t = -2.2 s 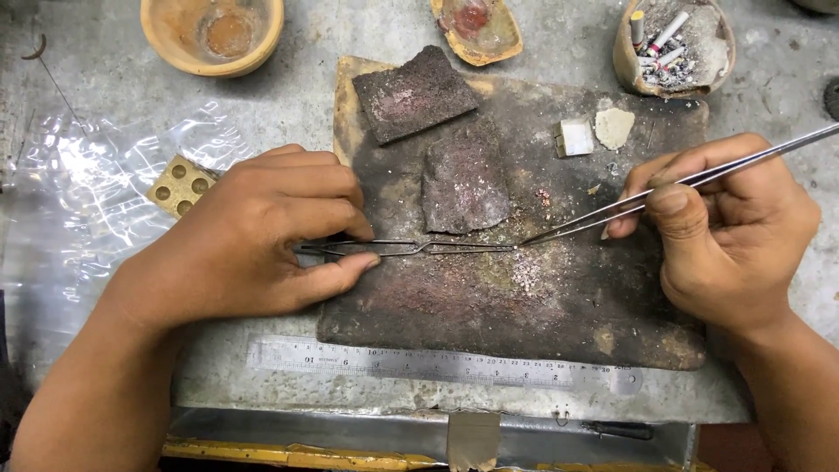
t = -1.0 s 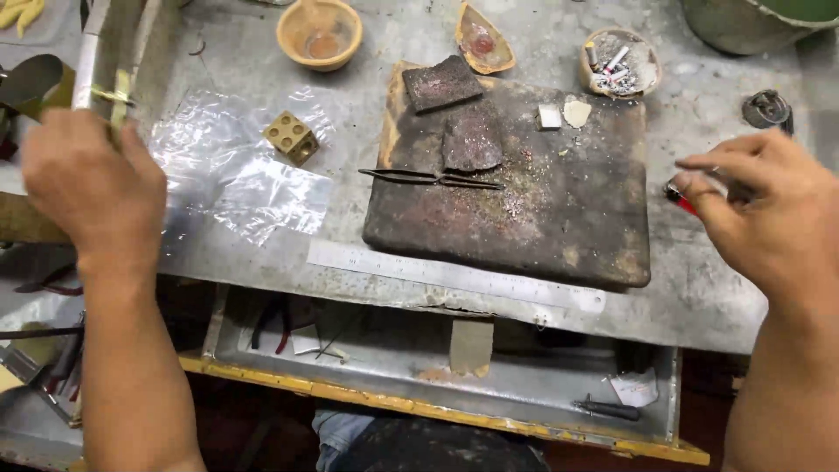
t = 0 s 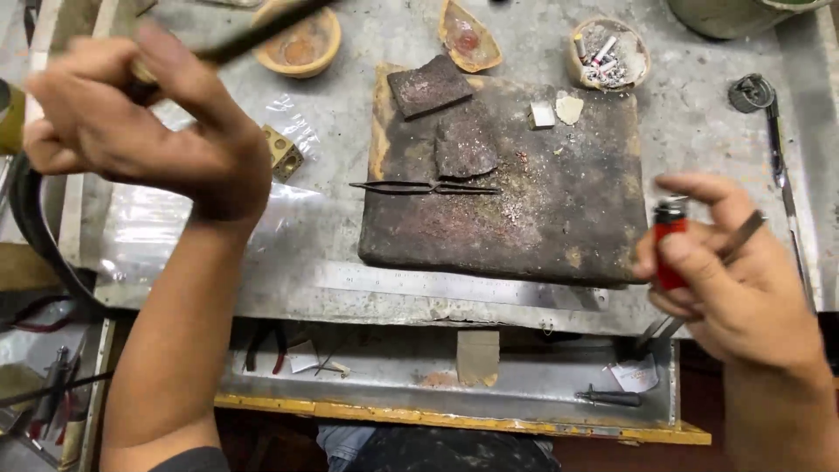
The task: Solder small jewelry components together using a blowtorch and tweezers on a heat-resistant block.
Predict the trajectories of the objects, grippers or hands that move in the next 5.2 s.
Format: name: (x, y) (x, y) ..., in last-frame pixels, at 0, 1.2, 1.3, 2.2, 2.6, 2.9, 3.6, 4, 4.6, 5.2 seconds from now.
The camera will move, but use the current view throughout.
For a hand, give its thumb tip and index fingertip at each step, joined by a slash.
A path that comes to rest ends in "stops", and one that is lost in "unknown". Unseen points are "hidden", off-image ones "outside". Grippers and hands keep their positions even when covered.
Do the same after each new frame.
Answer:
brass blowtorch with black hose: (223, 52) (380, 136) (378, 137) (391, 137) (427, 185) (427, 186) (429, 170) (429, 167) stops
long steel tweezers: (708, 273) (602, 259) (598, 256) (702, 133) (684, 135) (680, 147) (672, 151) stops
red lighter: (670, 245) (567, 200) (559, 201) (690, 210) hidden hidden hidden hidden hidden hidden
left hand: (144, 42)/(163, 72) (266, 120)/(269, 138) (265, 123)/(270, 139) (281, 125)/(272, 141) (330, 169)/(313, 165) (328, 171)/(313, 158) (328, 152)/(317, 147) (337, 148)/(317, 146) (334, 148)/(315, 142) (340, 139)/(321, 141)
right hand: (671, 249)/(657, 188) (576, 198)/(568, 176) (569, 196)/(555, 172) (780, 94)/(724, 121) (644, 163)/(672, 134) (637, 174)/(660, 151) stops

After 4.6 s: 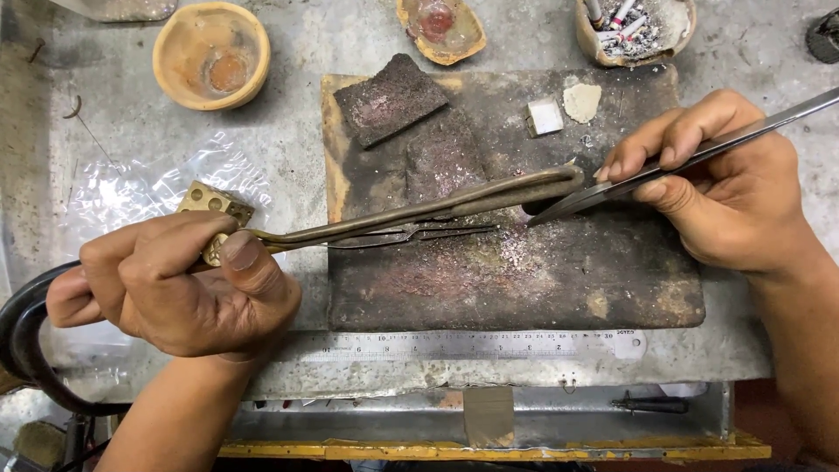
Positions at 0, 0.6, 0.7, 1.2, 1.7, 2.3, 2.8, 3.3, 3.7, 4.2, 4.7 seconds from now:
brass blowtorch with black hose: (367, 223) (366, 220) (366, 220) (383, 236) (328, 219) (301, 206) (312, 208) (314, 209) (310, 207) (307, 195) (297, 186)
long steel tweezers: (687, 157) (686, 157) (686, 156) (688, 154) (693, 144) (633, 99) (628, 105) stops
left hand: (224, 242)/(215, 222) (227, 233)/(220, 221) (228, 230)/(218, 222) (236, 250)/(227, 237) (164, 250)/(161, 243) (136, 248)/(141, 232) (160, 250)/(149, 237) (163, 255)/(146, 231) (160, 256)/(136, 233) (159, 240)/(134, 228) (142, 242)/(132, 227)
right hand: (640, 189)/(677, 158) (642, 188)/(678, 160) (642, 187)/(677, 159) (643, 188)/(678, 155) (653, 168)/(696, 139) (602, 113)/(651, 84) (597, 115)/(640, 88) (603, 119)/(650, 90) (606, 114)/(652, 87) (599, 103)/(647, 79) (602, 99)/(654, 77)

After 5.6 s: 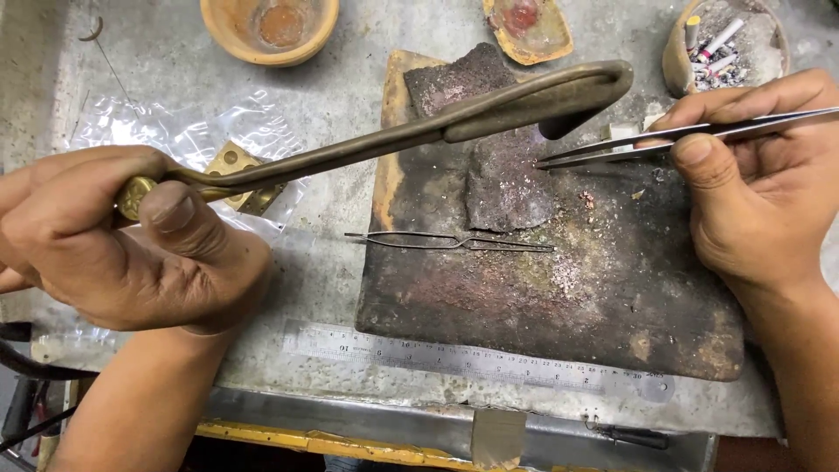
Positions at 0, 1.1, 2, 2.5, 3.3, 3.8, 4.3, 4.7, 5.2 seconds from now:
brass blowtorch with black hose: (347, 152) (373, 172) (373, 165) (373, 165) (378, 172) (377, 174) (377, 175) (373, 173) (364, 190)
long steel tweezers: (705, 135) (706, 140) (703, 139) (703, 137) (696, 139) (697, 139) (697, 139) (695, 139) (726, 156)
left hand: (148, 191)/(167, 170) (222, 196)/(198, 173) (217, 188)/(199, 168) (222, 190)/(199, 168) (231, 201)/(202, 169) (227, 205)/(204, 169) (230, 203)/(206, 172) (220, 201)/(184, 173) (170, 209)/(164, 187)
right hand: (688, 136)/(740, 116) (698, 142)/(746, 123) (696, 141)/(744, 123) (696, 132)/(744, 118) (689, 135)/(736, 121) (692, 136)/(736, 124) (689, 138)/(735, 120) (690, 135)/(738, 122) (731, 165)/(758, 142)

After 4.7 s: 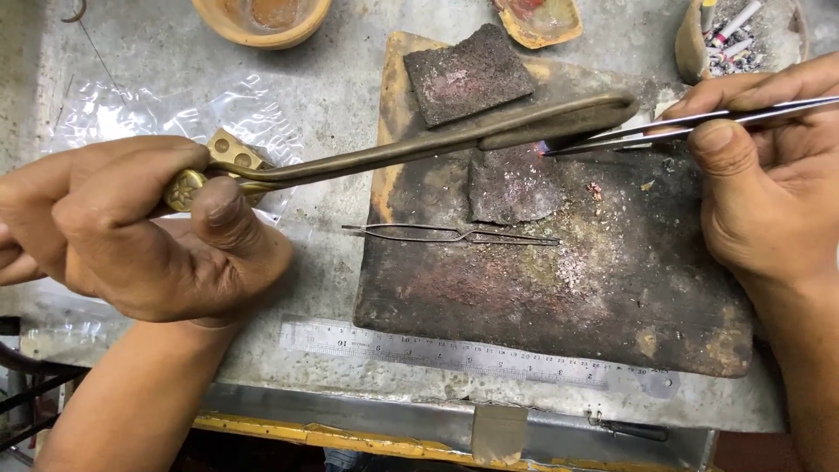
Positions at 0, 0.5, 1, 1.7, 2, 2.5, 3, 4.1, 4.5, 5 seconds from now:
brass blowtorch with black hose: (375, 157) (366, 175) (396, 217) (393, 213) (391, 214) (389, 219) (390, 221) stops
long steel tweezers: (711, 123) (741, 141) (730, 152) (727, 153) (723, 155) (720, 159) stops
left hand: (213, 185)/(175, 156) (159, 193)/(154, 170) (226, 221)/(208, 177) (231, 227)/(191, 186) (228, 218)/(189, 188) (237, 217)/(181, 194) (233, 223)/(181, 198) (221, 237)/(183, 189) (227, 232)/(177, 190) (233, 235)/(190, 195)
right hand: (706, 119)/(756, 104) (747, 150)/(776, 126) (724, 161)/(768, 127) (720, 167)/(764, 130) (717, 171)/(761, 134) (718, 175)/(755, 139) (712, 175)/(755, 139) stops

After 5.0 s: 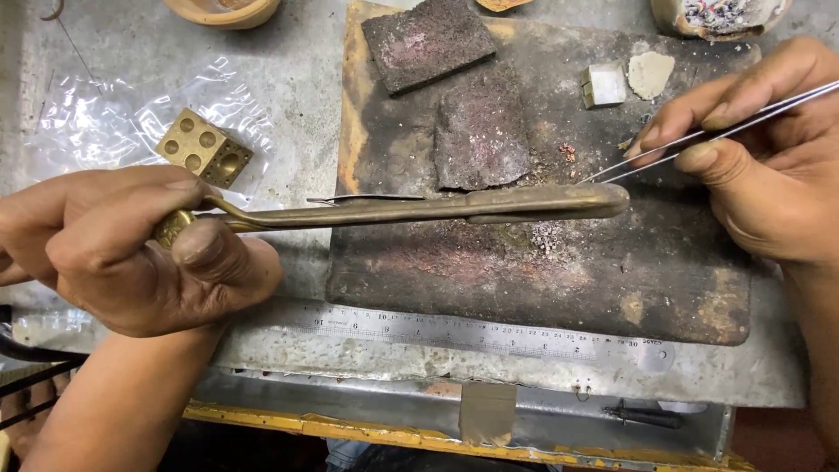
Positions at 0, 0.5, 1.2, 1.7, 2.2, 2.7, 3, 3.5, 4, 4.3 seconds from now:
brass blowtorch with black hose: (370, 212) (362, 175) (362, 175) (378, 237) (374, 231) (375, 229) (374, 229) (373, 227) (367, 190) (371, 208)
left hand: (207, 227)/(168, 193) (181, 200)/(159, 167) (187, 193)/(160, 164) (190, 227)/(174, 205) (206, 235)/(178, 200) (206, 231)/(192, 192) (212, 224)/(191, 196) (206, 235)/(176, 196) (210, 210)/(169, 182) (211, 223)/(179, 189)

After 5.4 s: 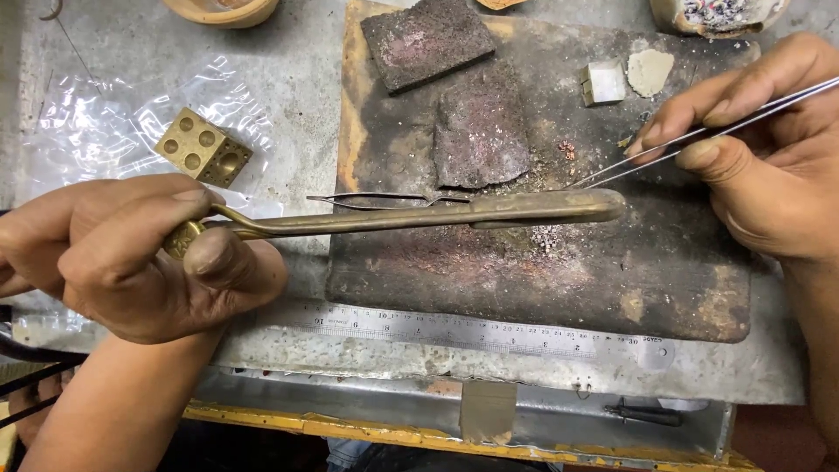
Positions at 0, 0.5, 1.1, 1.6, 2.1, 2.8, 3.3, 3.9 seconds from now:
brass blowtorch with black hose: (374, 219) (374, 220) (374, 221) (368, 201) (366, 182) (375, 225) (371, 210) (370, 217)
left hand: (208, 231)/(176, 189) (212, 229)/(178, 194) (210, 230)/(180, 193) (203, 220)/(169, 185) (201, 197)/(173, 160) (207, 235)/(176, 195) (211, 224)/(179, 191) (214, 228)/(182, 192)

